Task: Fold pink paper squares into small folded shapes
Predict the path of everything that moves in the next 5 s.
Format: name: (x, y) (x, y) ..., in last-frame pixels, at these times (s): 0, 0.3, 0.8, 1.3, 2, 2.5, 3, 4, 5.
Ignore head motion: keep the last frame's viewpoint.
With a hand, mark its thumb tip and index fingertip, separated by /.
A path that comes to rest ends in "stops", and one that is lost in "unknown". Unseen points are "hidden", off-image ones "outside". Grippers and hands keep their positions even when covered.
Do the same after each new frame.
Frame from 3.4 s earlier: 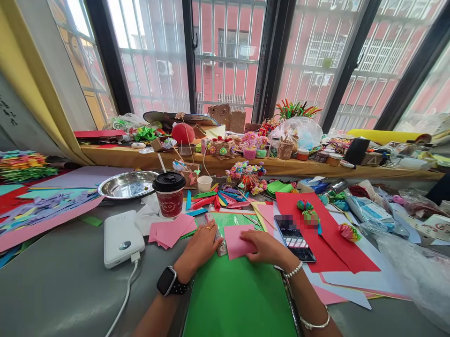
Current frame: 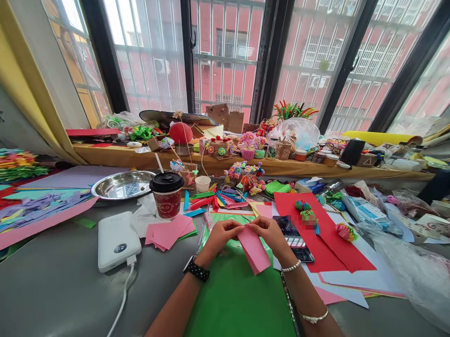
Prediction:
pink paper square: (253, 249) (250, 243) (246, 245) (245, 244) (237, 234) (242, 239) (238, 241) (238, 234) (243, 238)
left hand: (245, 228)/(244, 231) (242, 224)/(241, 228) (241, 225)/(240, 229) (240, 226)/(239, 230) (233, 222)/(232, 225) (233, 223)/(232, 228) (235, 227)/(236, 230) (226, 219)/(227, 223) (231, 224)/(231, 228)
right hand: (248, 225)/(249, 228) (247, 227)/(248, 230) (243, 231)/(242, 236) (243, 230)/(242, 236) (250, 227)/(247, 231) (246, 229)/(245, 234) (246, 230)/(243, 235) (249, 226)/(248, 229) (247, 226)/(244, 230)

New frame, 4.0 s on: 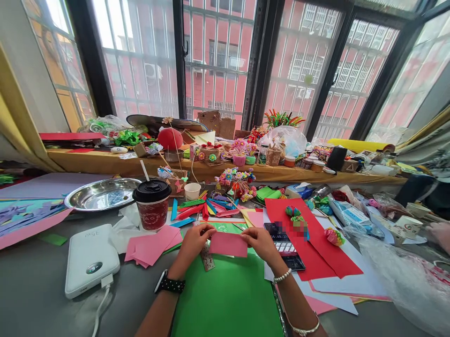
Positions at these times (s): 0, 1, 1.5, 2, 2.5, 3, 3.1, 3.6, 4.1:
pink paper square: (229, 244) (234, 248) (229, 244) (230, 250) (238, 231) (229, 233) (228, 234) stops
left hand: (216, 229)/(217, 233) (221, 233)/(221, 238) (222, 234)/(222, 238) (224, 237)/(225, 240) (219, 228)/(220, 231) (225, 231)/(223, 238) (224, 230)/(222, 236) (225, 230)/(223, 237) (228, 231)/(223, 239)
right hand: (240, 234)/(238, 238) (237, 236)/(235, 239) (243, 233)/(242, 236) (235, 237)/(234, 240) (245, 224)/(242, 226) (237, 229)/(236, 233) (236, 230)/(236, 235) (231, 233)/(228, 227) (220, 250)/(219, 236)

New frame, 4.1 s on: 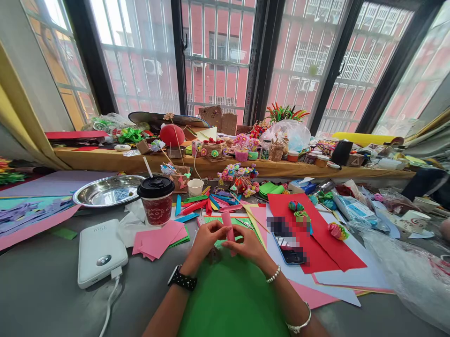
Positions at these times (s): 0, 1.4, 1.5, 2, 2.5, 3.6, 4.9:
pink paper square: (229, 230) (245, 235) (246, 235) (245, 234) (246, 235) (241, 254) (239, 247)
left hand: (231, 226)/(226, 234) (238, 223)/(240, 222) (239, 222)/(240, 222) (238, 222)/(239, 223) (239, 224)/(239, 228) (235, 228)/(235, 233) (234, 229)/(231, 231)
right hand: (223, 244)/(222, 231) (246, 221)/(240, 217) (246, 220)/(240, 217) (246, 220)/(240, 218) (246, 219)/(240, 220) (241, 225)/(238, 230) (240, 227)/(237, 230)

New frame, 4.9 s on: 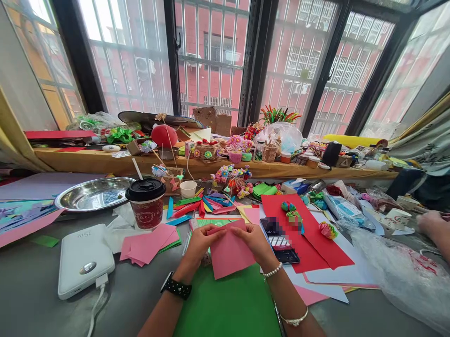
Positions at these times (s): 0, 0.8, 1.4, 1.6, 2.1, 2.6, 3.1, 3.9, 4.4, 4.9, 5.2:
pink paper square: (231, 249) (230, 247) (229, 240) (229, 240) (228, 239) (227, 238) (225, 234) (226, 230) stops

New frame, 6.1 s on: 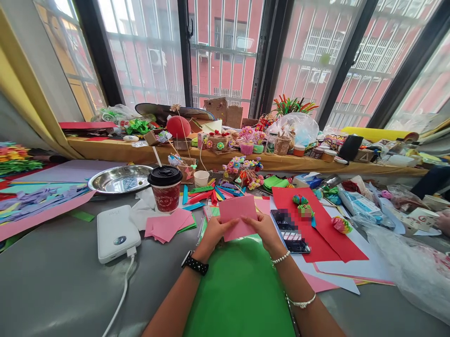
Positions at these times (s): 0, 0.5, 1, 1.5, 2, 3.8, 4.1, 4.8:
pink paper square: (238, 217) (237, 216) (236, 212) (237, 209) (225, 209) hidden hidden hidden
stack of pink and green paper pieces: (169, 226) (169, 226) (169, 226) (169, 226) (169, 226) hidden (176, 231) (236, 209)
left hand: (239, 220)/(238, 220) (237, 217)/(236, 217) (238, 219)/(237, 218) (239, 221)/(238, 220) (231, 211)/(233, 219) unknown
right hand: (243, 217)/(241, 215) (243, 217)/(240, 217) (243, 215)/(241, 216) (242, 216)/(242, 217) (254, 205)/(249, 212) (238, 216)/(235, 229) (237, 217)/(234, 227) (242, 214)/(240, 211)

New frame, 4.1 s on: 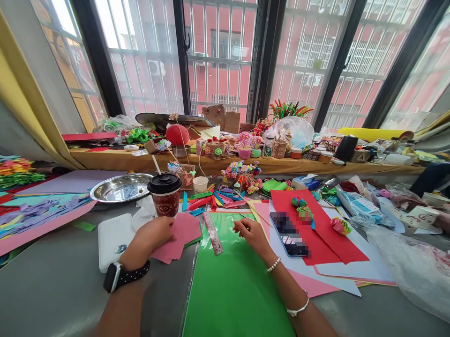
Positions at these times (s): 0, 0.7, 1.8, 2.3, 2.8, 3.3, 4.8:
stack of pink and green paper pieces: (176, 237) (235, 213) (236, 222) (237, 222) (236, 221) (235, 221) (221, 217)
left hand: (172, 236)/(173, 235) (227, 214)/(224, 198) (228, 222)/(230, 213) (225, 226)/(229, 212) (226, 220)/(228, 216) (222, 221)/(226, 219) (229, 208)/(236, 213)
right hand: (236, 221)/(234, 231) (241, 218)/(239, 215) (245, 221)/(247, 204) (242, 223)/(242, 212) (246, 222)/(245, 220) (248, 221)/(248, 224) (236, 226)/(235, 223)

